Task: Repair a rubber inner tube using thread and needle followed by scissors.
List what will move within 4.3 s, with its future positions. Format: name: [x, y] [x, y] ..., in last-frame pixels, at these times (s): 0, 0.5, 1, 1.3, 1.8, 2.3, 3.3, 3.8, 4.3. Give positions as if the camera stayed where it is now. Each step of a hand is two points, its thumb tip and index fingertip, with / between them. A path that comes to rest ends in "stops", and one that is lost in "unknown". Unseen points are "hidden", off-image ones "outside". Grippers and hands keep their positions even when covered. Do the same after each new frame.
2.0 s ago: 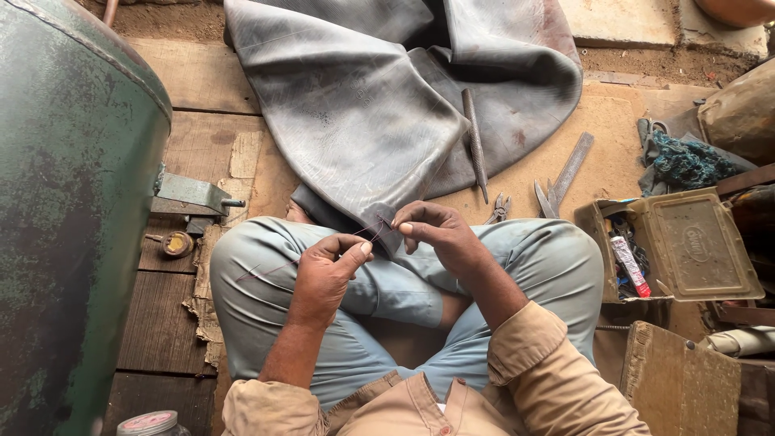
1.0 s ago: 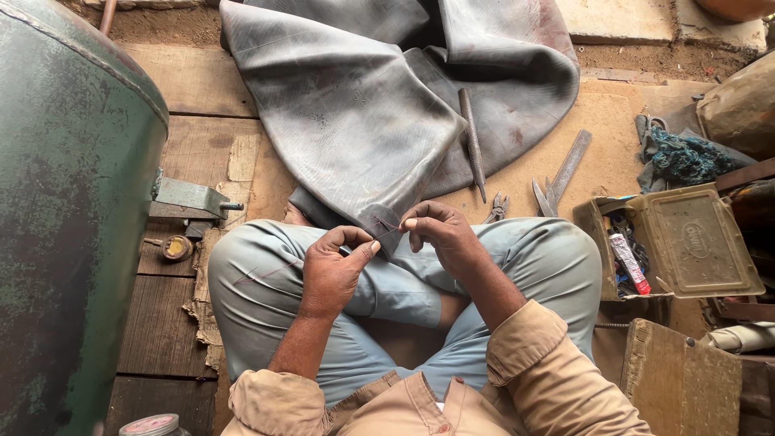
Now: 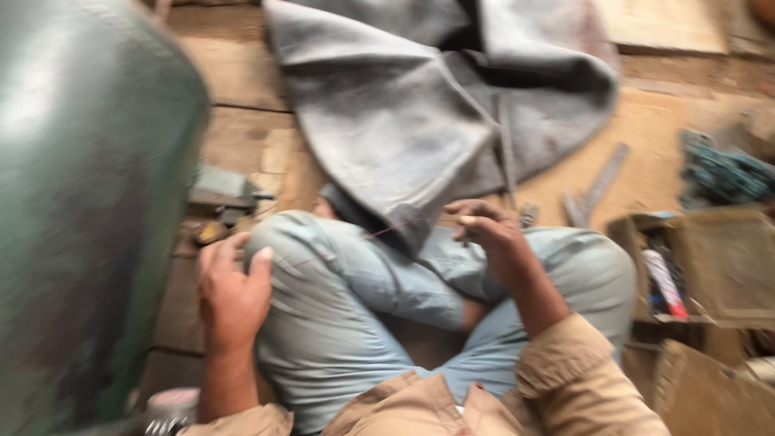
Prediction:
grey rubber inner tube: [430, 107] [430, 107] [430, 107] [430, 107] [430, 107] [420, 97] [412, 102] stops
sewing needle with red thread: hidden hidden hidden [208, 54] [173, 11] hidden hidden hidden hidden
left hand: [266, 253]/[244, 237] [268, 267]/[257, 270] [189, 99]/[199, 105] [219, 57]/[221, 65] [185, 20]/[191, 24] [174, 1]/[182, 5] outside [152, 10]/outside [284, 106]/[286, 114]
right hand: [468, 219]/[457, 214] [458, 225]/[450, 222] [440, 241]/[441, 241] [434, 248]/[435, 244] [426, 241]/[427, 236] [413, 234]/[415, 227] [397, 211]/[399, 201] [386, 212]/[390, 206] [389, 193]/[392, 196]

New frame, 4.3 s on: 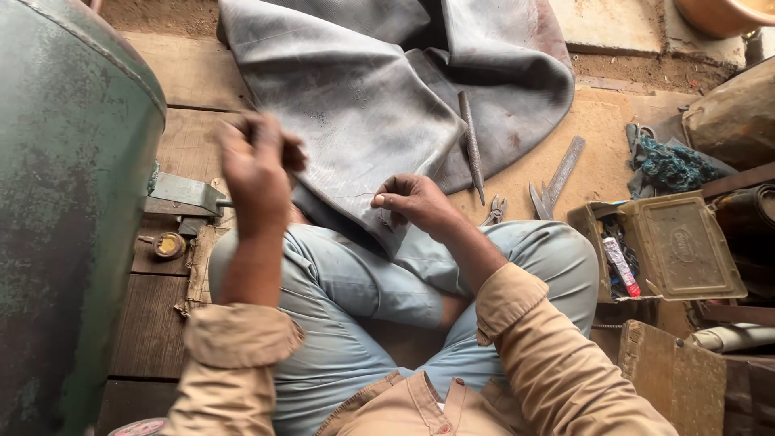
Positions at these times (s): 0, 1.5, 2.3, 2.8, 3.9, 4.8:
left hand: [266, 115]/[268, 123] [374, 224]/[368, 229] [370, 223]/[366, 224] [370, 225]/[366, 225] [380, 221]/[375, 225] [382, 221]/[374, 225]
right hand: [375, 200]/[377, 202] [414, 188]/[411, 192] [376, 246]/[377, 244] [368, 257]/[369, 251] [417, 182]/[416, 184] [417, 184]/[416, 187]

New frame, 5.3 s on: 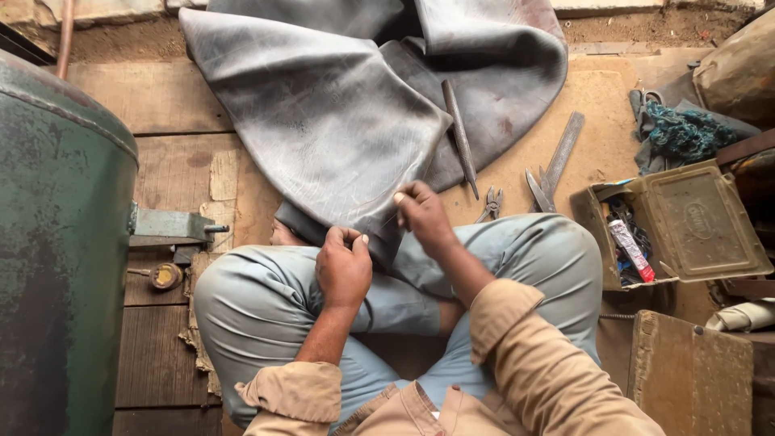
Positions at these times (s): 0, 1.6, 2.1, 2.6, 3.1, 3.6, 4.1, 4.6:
grey rubber inner tube: [368, 102] [368, 102] [368, 102] [368, 102] [368, 102] [368, 102] [375, 111] [365, 120]
right hand: [396, 196]/[396, 198] [396, 221]/[391, 220] [406, 216]/[404, 195] outside outside outside outside [540, 40]/[537, 28]

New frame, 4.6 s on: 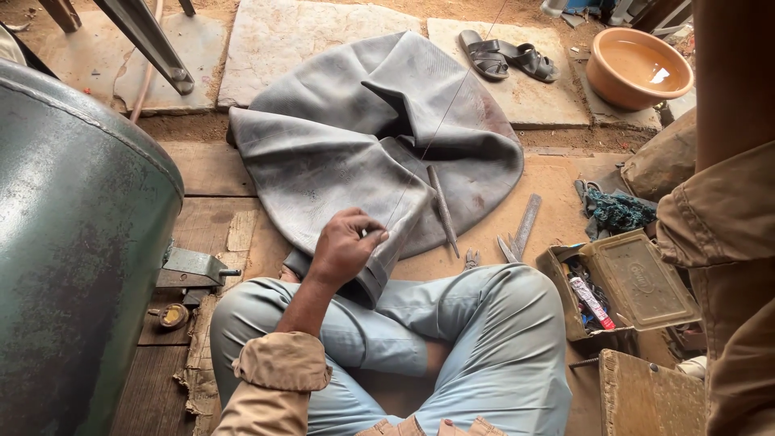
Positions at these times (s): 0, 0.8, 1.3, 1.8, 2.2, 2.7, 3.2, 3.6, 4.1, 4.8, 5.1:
left hand: [385, 235]/[383, 233] [387, 197]/[391, 195] [353, 274]/[342, 270] [362, 288]/[363, 281] [362, 286]/[363, 276] [365, 284]/[365, 277] [367, 285]/[369, 279] [368, 285]/[369, 281] stops
right hand: [503, 125]/[500, 117] [501, 135]/[501, 127] [477, 116]/[476, 105] [395, 275]/[390, 270] [386, 295]/[385, 291] [386, 291]/[386, 289] [384, 291]/[387, 285] [383, 287]/[391, 277] [392, 281]/[390, 276] [381, 284]/[382, 279] [383, 284]/[384, 280]

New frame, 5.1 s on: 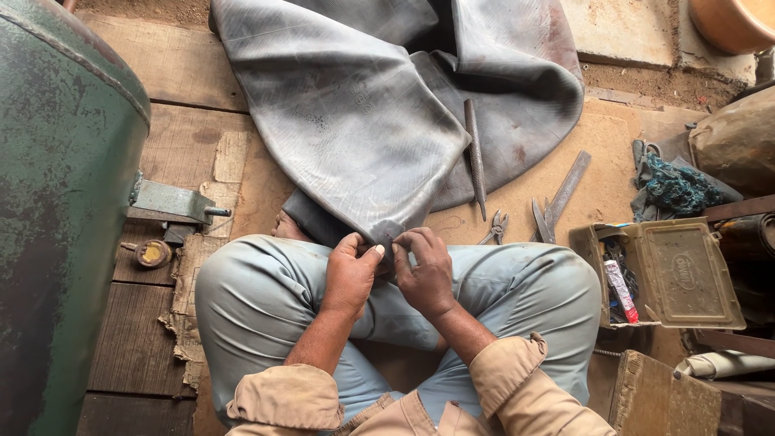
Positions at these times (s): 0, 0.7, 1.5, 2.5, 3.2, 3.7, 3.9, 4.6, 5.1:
grey rubber inner tube: [395, 114] [394, 114] [396, 111] [398, 107] [401, 105] [410, 103] [408, 103] [405, 107] [411, 90]
left hand: [381, 246]/[382, 241] [383, 247]/[385, 243] [384, 244]/[382, 247] [386, 245]/[384, 247] [385, 228]/[376, 235] [377, 226]/[367, 230] [378, 226]/[369, 226] [381, 225]/[374, 227] [382, 221]/[373, 224]

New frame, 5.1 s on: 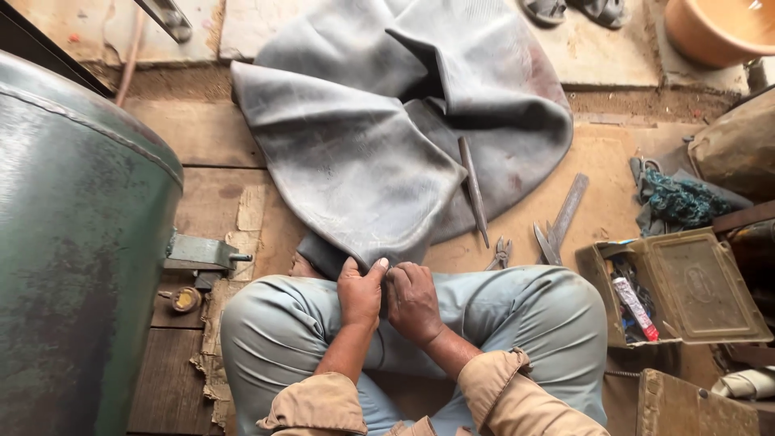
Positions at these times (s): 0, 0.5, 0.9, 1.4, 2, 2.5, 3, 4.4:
right hand: [389, 283]/[389, 276] [393, 277]/[396, 272] [395, 269]/[398, 265] [399, 267]/[401, 263] [431, 253]/[431, 249] [422, 268]/[426, 249] [396, 285]/[397, 284] [400, 284]/[400, 276]

